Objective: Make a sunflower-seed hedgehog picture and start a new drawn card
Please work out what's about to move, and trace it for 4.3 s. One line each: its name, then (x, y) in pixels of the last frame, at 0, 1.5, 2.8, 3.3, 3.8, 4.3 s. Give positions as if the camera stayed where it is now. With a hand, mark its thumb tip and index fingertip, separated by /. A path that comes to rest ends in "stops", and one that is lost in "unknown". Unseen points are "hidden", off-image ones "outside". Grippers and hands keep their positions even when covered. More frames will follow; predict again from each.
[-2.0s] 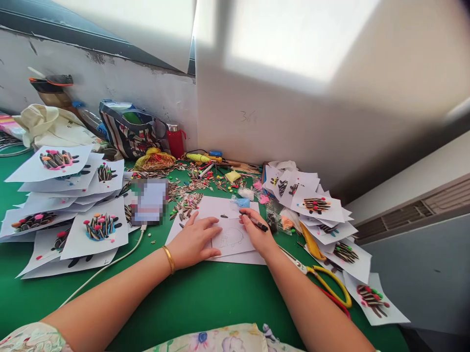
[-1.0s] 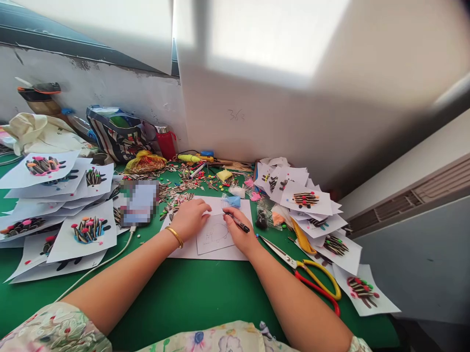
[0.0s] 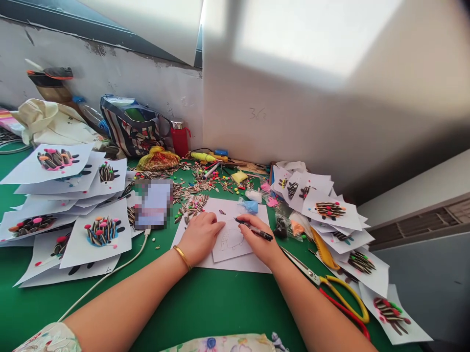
right hand: (242, 226)/(237, 219) (241, 234)/(235, 234) (242, 230)/(237, 223) (242, 230)/(236, 223) (240, 232)/(234, 228) (240, 232)/(234, 230)

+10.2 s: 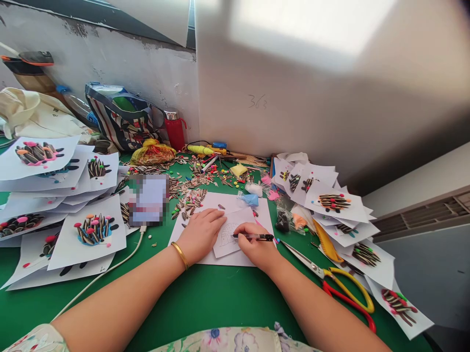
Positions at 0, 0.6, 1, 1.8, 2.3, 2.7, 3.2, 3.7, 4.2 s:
black pen: (256, 237) (256, 235) (259, 232) (260, 231) (262, 229) (261, 230) (262, 230) (254, 239) (257, 237)
right hand: (241, 236)/(234, 235) (242, 233)/(235, 233) (245, 230)/(239, 230) (245, 228)/(240, 228) (247, 227)/(241, 226) (247, 228)/(241, 227) (248, 228)/(242, 227) (239, 238)/(232, 237) (242, 236)/(235, 235)

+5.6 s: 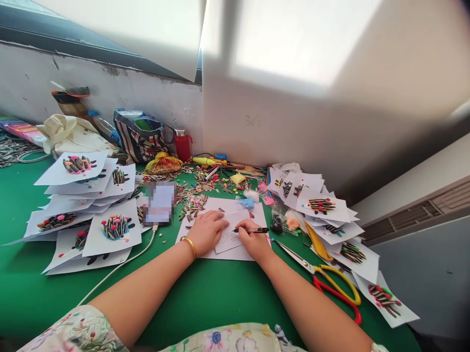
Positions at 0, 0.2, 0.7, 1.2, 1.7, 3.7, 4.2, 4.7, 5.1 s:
black pen: (253, 230) (252, 230) (255, 234) (256, 241) (260, 247) (258, 242) (255, 245) (252, 235) (248, 231)
left hand: (221, 229)/(229, 226) (221, 229)/(229, 226) (222, 235)/(230, 230) (225, 241)/(226, 230) (225, 239)/(225, 228) unknown
right hand: (240, 229)/(235, 230) (241, 228)/(236, 230) (244, 234)/(238, 234) (246, 239)/(241, 238) (249, 245)/(242, 243) (247, 239)/(241, 239) (245, 241)/(239, 242) (240, 232)/(236, 233) (234, 228)/(231, 226)

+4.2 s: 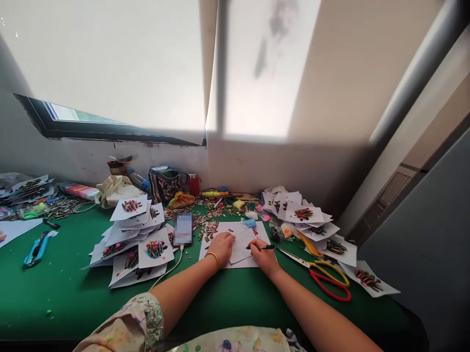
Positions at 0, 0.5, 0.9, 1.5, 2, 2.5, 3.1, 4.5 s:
black pen: (261, 247) (258, 242) (254, 238) (257, 245) (258, 242) (259, 241) (259, 239) (261, 236)
right hand: (253, 244)/(249, 247) (249, 240)/(246, 242) (244, 238)/(241, 237) (246, 244)/(243, 244) (248, 242)/(244, 242) (249, 240)/(245, 240) (250, 239)/(246, 238) (252, 235)/(249, 235)

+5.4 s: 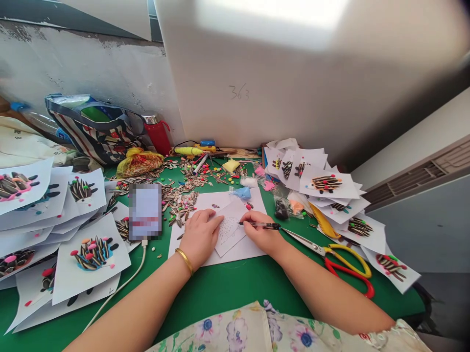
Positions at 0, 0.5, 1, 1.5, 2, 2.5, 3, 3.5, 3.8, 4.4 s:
black pen: (261, 224) (253, 235) (254, 233) (256, 231) (257, 228) (259, 226) (259, 224) (260, 224) (261, 224) (260, 228)
right hand: (245, 223)/(241, 224) (238, 235)/(232, 236) (239, 233)/(234, 233) (241, 230)/(235, 230) (243, 227)/(237, 227) (244, 225)/(238, 225) (246, 222)/(240, 222) (246, 224)/(241, 225) (247, 224)/(242, 226) (245, 228)/(239, 229)

